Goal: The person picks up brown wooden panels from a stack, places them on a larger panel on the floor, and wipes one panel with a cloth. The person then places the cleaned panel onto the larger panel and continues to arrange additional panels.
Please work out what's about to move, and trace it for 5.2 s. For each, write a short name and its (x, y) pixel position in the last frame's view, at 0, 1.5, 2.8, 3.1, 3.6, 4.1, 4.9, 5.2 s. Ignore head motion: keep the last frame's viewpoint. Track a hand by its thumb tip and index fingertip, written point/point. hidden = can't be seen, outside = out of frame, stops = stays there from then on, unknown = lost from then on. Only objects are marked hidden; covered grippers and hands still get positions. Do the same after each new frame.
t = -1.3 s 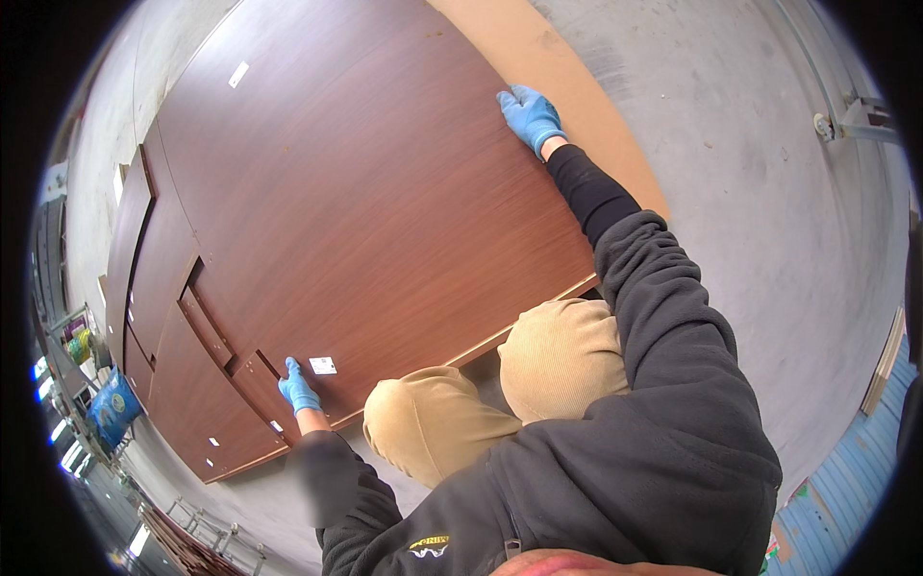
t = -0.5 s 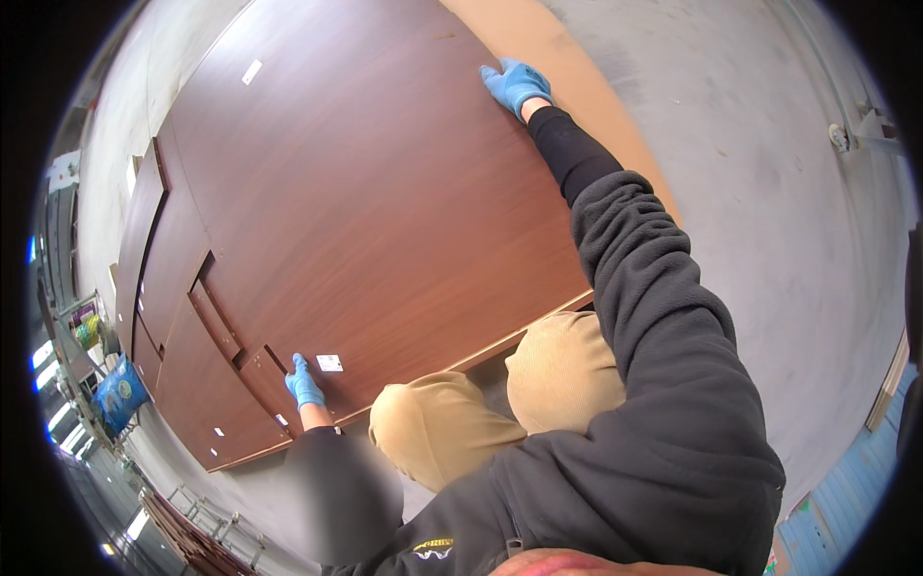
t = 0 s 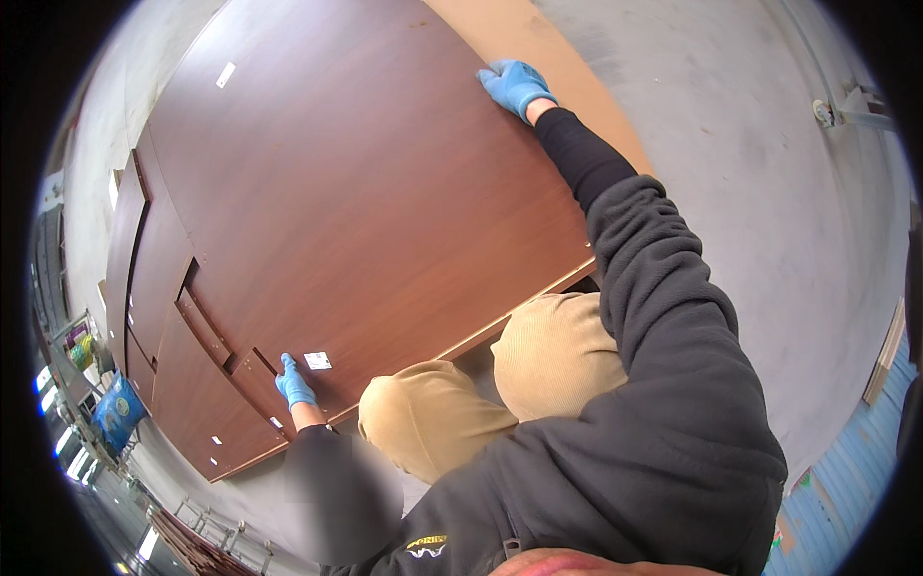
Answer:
large brown wooden panel: (353, 187) (361, 185) (354, 200) (336, 199) (281, 198) stops
left hand: (284, 351)/(282, 370) (320, 393)/(332, 398) (356, 402)/(370, 391) (366, 395)/(383, 390) (430, 501)/(445, 495) outside outside outside
right hand: (479, 72)/(491, 71) (594, 252)/(602, 237) (636, 238)/(638, 257) (603, 223)/(622, 226) (698, 383)/(714, 364) outside outside/(235, 575) (246, 570)/(254, 566)

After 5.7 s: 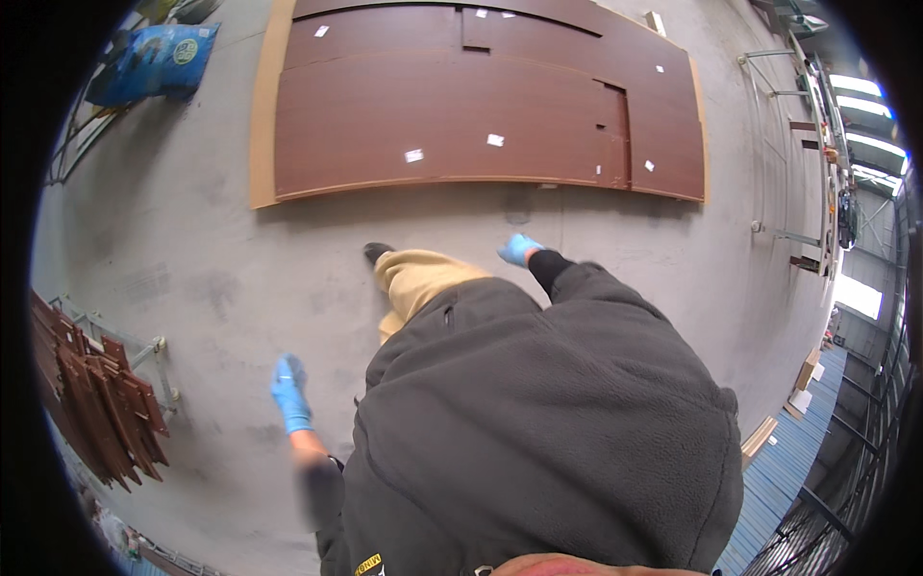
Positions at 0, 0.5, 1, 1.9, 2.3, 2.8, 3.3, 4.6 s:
left hand: (281, 361)/(286, 354) (240, 405)/(250, 400) (159, 317)/(166, 314) (103, 297)/(111, 298) (64, 235)/(70, 235) (70, 276)/(77, 276) unknown
right hand: (497, 250)/(506, 250) (305, 276)/(320, 274) (299, 274)/(311, 282) (155, 159)/(164, 159) (118, 145)/(124, 145) (79, 144)/(83, 142) (63, 184)/(65, 179) unknown

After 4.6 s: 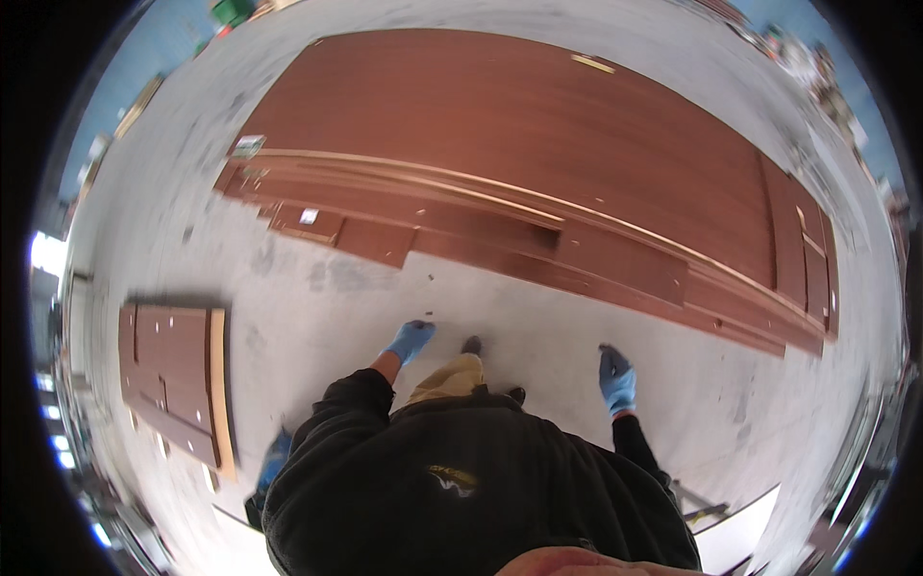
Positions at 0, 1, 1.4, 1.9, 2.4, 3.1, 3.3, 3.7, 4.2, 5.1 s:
long narrow brown wooden panel: (260, 136) (260, 136) (263, 129) (270, 125) (254, 105) (277, 113) (272, 113) (245, 122) (229, 128) (266, 126)
small brown wooden panel with white label: hidden hidden hidden (214, 128) (214, 128) (214, 128) (215, 128) (190, 131) (177, 153) (173, 146)
left hand: (434, 325)/(432, 331) (242, 264)/(246, 266) (227, 177)/(225, 178) (232, 165)/(239, 178) (214, 150)/(223, 158) (257, 153)/(254, 153) (256, 152)/(255, 153) (224, 156)/(227, 157) (190, 180)/(195, 180) (194, 173)/(201, 173)
right hand: (608, 357)/(603, 350) (273, 218)/(270, 213) (225, 205)/(223, 202) (228, 183)/(235, 178) (224, 150)/(234, 151) (246, 166)/(254, 173) (243, 165)/(250, 171) (226, 172)/(234, 173) (218, 172)/(228, 176) (255, 178)/(268, 180)

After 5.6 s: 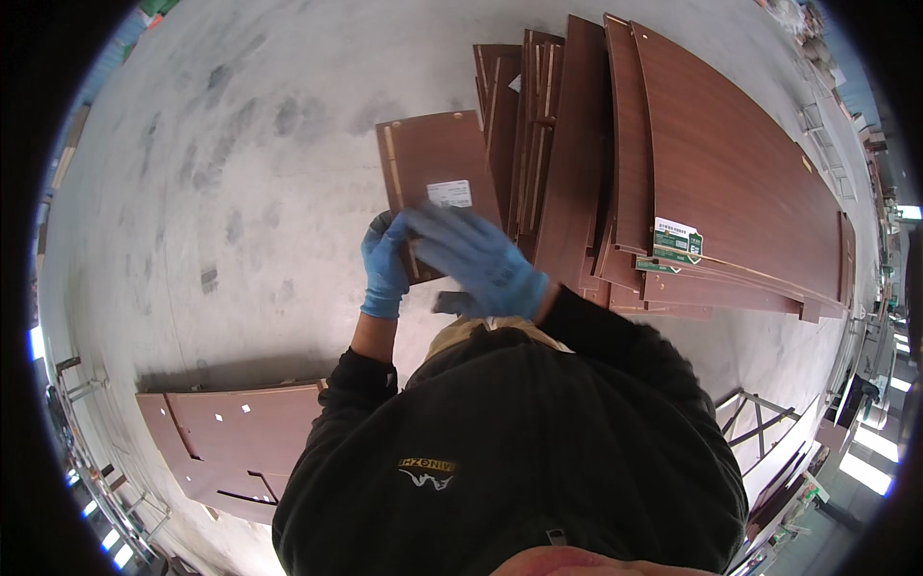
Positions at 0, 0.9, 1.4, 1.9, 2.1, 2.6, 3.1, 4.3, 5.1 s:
small brown wooden panel with white label: (438, 190) (295, 515) (291, 506) (205, 501) (146, 455) (85, 384) (79, 385) (82, 412) (84, 420)
left hand: (400, 218)/(402, 212) (354, 351)/(328, 324) (310, 472)/(293, 440) (252, 450)/(243, 425) (211, 403)/(205, 386) (150, 384)/(148, 374) (117, 331)/(103, 338) (108, 404)/(108, 399) (95, 394)/(98, 386)
right hand: (441, 297)/(426, 249) (394, 339)/(354, 330) (298, 362)/(256, 322) (221, 292)/(213, 260) (216, 389)/(182, 372) (139, 310)/(146, 314) (105, 323)/(109, 325) (101, 368)/(104, 362) (93, 382)/(95, 381)

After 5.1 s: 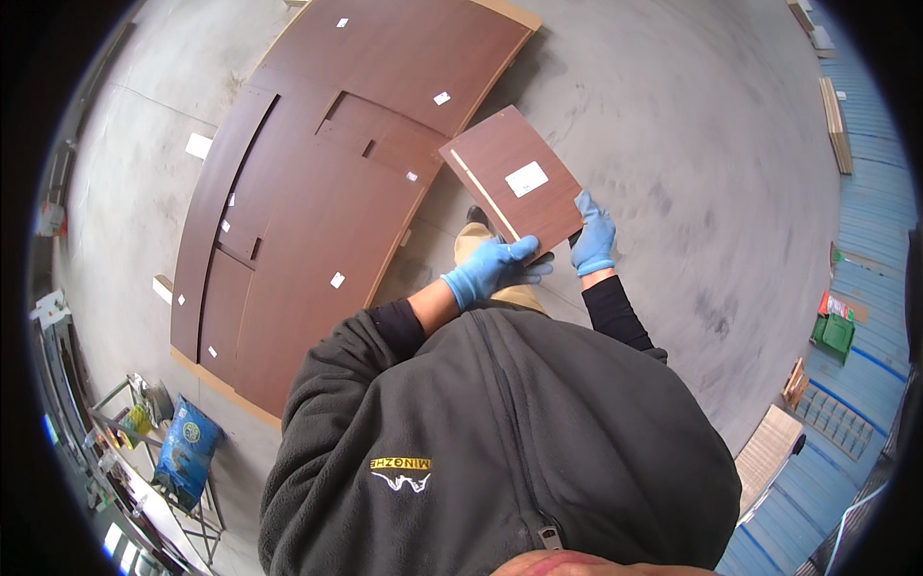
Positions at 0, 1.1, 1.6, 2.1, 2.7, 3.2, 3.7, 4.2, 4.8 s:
small brown wooden panel with white label: (515, 181) (377, 139) (371, 129) (373, 128) (369, 131) (385, 206) (377, 317) (379, 408) (338, 517)
left hand: (534, 240)/(543, 238) (422, 230)/(428, 237) (467, 224)/(466, 227) (462, 216)/(462, 221) (463, 222)/(464, 227) (375, 227)/(385, 223) (381, 334)/(376, 327) (390, 427)/(381, 415) (353, 532)/(348, 518)
right hand: (585, 195)/(579, 195) (405, 143)/(401, 143) (394, 131)/(392, 130) (397, 130)/(396, 128) (395, 130)/(392, 127) (424, 180)/(416, 182) (401, 260)/(400, 263) (366, 386)/(377, 372) (323, 497)/(336, 489)

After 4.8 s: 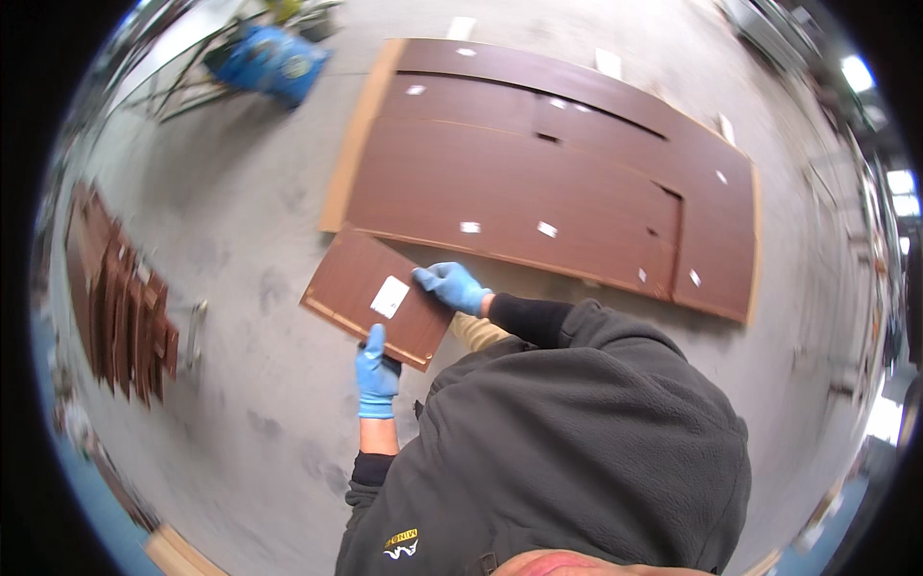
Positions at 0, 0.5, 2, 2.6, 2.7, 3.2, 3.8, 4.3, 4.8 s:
long narrow brown wooden panel: hidden (131, 338) (131, 338) (117, 324) (112, 323) (102, 316) (87, 288) hidden hidden
small brown wooden panel with white label: (379, 298) (229, 272) (114, 314) (127, 323) (124, 319) (120, 318) hidden hidden hidden
left hand: (376, 330)/(382, 314) (236, 348)/(252, 342) (114, 317)/(121, 316) (127, 320)/(133, 321) (124, 315)/(130, 316) (119, 312)/(127, 312) (77, 302)/(76, 307) (115, 143)/(120, 136) (136, 110)/(143, 103)
right hand: (415, 272)/(422, 287) (241, 243)/(258, 258) (126, 234)/(135, 235) (112, 272)/(118, 276) (109, 272)/(115, 276) (117, 272)/(123, 275) (118, 254)/(126, 258) (156, 144)/(157, 149) (183, 136)/(181, 144)

